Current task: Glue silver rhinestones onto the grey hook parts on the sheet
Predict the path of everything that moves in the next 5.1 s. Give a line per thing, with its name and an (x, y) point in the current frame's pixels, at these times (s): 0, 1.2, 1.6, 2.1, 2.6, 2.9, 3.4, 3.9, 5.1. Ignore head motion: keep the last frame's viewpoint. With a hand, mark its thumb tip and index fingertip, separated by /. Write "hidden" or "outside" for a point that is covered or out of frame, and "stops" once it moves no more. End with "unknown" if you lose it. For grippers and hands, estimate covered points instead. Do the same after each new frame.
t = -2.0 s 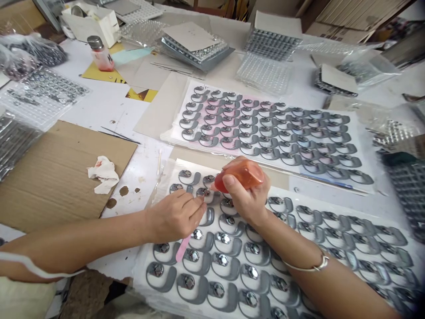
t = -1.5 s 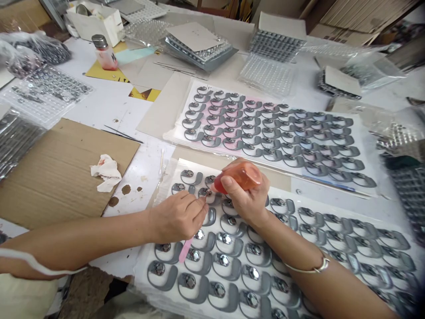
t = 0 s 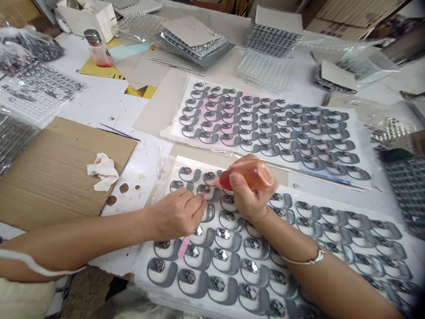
red glue squeeze bottle: (244, 176) (240, 179) (241, 179) (243, 182) (242, 187) (243, 187) (242, 190) (240, 190) (238, 190)
pink tweezers: (189, 233) (189, 233) (189, 232) (186, 225) (186, 225) (179, 213) (180, 202) (181, 205) (176, 195)
left hand: (203, 203)/(206, 202) (203, 203)/(206, 202) (202, 203)/(206, 201) (201, 202)/(205, 200) (202, 204)/(206, 202) (197, 197)/(201, 193) (199, 197)/(205, 196) (198, 199)/(205, 199) (198, 194)/(205, 191)
right hand: (230, 173)/(228, 178) (221, 176)/(223, 178) (222, 175)/(225, 179) (222, 177)/(225, 182) (221, 180)/(225, 185) (219, 182)/(224, 186) (218, 185)/(223, 187) (218, 184)/(223, 188) (217, 184)/(219, 187)

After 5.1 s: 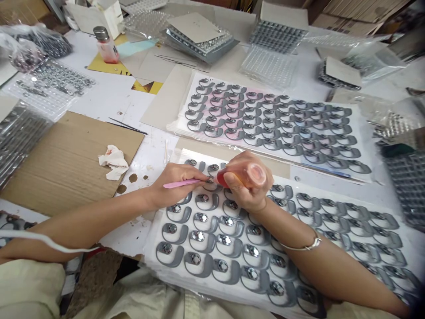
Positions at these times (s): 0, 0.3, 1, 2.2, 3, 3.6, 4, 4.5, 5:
red glue squeeze bottle: (243, 176) (242, 175) (278, 136) outside (300, 126) (257, 142) (249, 146) stops
pink tweezers: (184, 183) (176, 173) (173, 164) (212, 152) (202, 177) (201, 191) (200, 197) stops
left hand: (205, 183)/(211, 180) (203, 173)/(204, 167) (200, 168)/(197, 162) (224, 161)/(219, 154) (217, 174)/(225, 168) (209, 176)/(217, 176) (213, 177)/(213, 178) stops
right hand: (223, 172)/(226, 175) (223, 171)/(224, 174) (310, 112)/(273, 129) outside/(424, 101) (332, 95)/(296, 122) (248, 133)/(243, 143) (235, 140)/(234, 150) unknown

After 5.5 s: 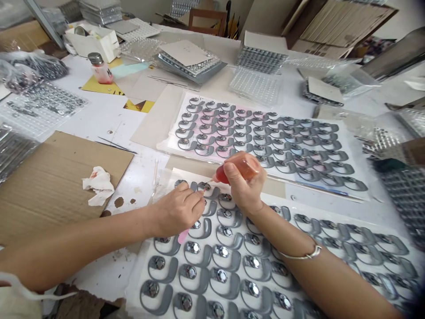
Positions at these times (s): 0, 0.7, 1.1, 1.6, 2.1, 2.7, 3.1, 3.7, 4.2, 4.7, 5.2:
red glue squeeze bottle: (237, 169) (237, 170) (239, 171) (240, 174) (239, 179) (238, 180) (239, 179) (238, 181) (236, 181) (234, 180) (232, 178)
pink tweezers: (187, 228) (187, 227) (187, 226) (187, 226) (186, 224) (185, 220) (184, 220) (183, 215) stops
left hand: (199, 201)/(202, 201) (203, 201)/(204, 202) (202, 201)/(203, 201) (202, 201)/(204, 200) (201, 201)/(203, 201) (199, 202)/(201, 203) (197, 201)/(201, 202) (194, 198)/(202, 199) (189, 201)/(199, 201) stops
right hand: (226, 162)/(225, 172) (223, 163)/(223, 174) (223, 165)/(224, 175) (221, 169)/(226, 177) (216, 175)/(223, 179) (216, 176)/(221, 180) (218, 174)/(223, 180) (218, 176)/(221, 181) (218, 177)/(221, 183) (217, 176)/(219, 183) (216, 175)/(217, 181)

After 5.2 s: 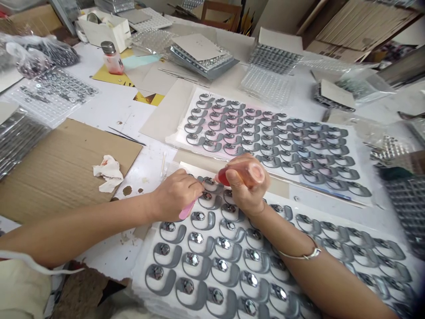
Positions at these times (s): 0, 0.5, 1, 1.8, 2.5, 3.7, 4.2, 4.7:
red glue squeeze bottle: (242, 174) (254, 164) (264, 168) (284, 176) (271, 181) (278, 181) (273, 183) (275, 183)
pink tweezers: (189, 206) (189, 200) (216, 220) (215, 235) (214, 240) stops
left hand: (195, 192)/(201, 193) (197, 189)/(202, 190) (228, 209)/(236, 212) (233, 213)/(231, 212) stops
right hand: (227, 169)/(226, 176) (255, 151)/(249, 160) unknown

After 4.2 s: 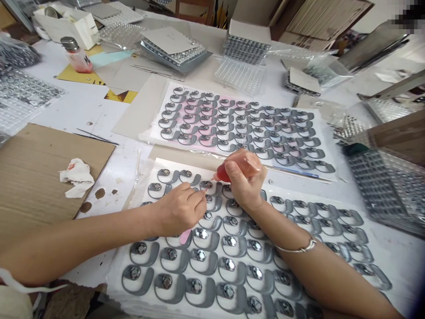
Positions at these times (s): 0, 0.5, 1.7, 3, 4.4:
red glue squeeze bottle: (238, 167) (239, 168) (243, 178) (240, 177) (272, 154)
pink tweezers: (188, 230) (188, 230) (187, 226) (184, 211) (182, 226)
left hand: (204, 200)/(203, 202) (205, 200)/(203, 200) (203, 201)/(206, 200) (193, 197)/(200, 197) (196, 207)/(205, 209)
right hand: (226, 161)/(226, 170) (227, 162)/(227, 173) (221, 174)/(226, 177) (223, 173)/(224, 179) (294, 130)/(271, 141)

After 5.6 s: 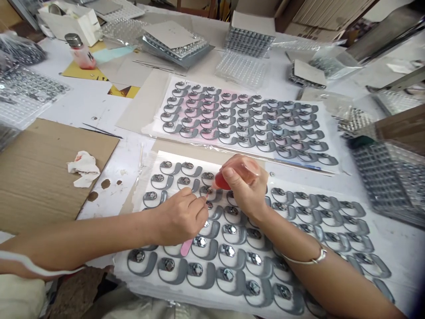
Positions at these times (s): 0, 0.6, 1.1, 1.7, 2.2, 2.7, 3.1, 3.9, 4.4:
red glue squeeze bottle: (237, 174) (238, 175) (240, 175) (241, 176) (242, 177) (246, 176) (244, 176) (246, 181) (246, 181)
right hand: (222, 166)/(226, 180) (222, 170)/(224, 179) (224, 171)/(225, 182) (225, 172)/(226, 182) (225, 173)/(227, 180) (228, 172)/(228, 179) (226, 171)/(227, 181) (225, 175)/(228, 182) (226, 175)/(229, 182)

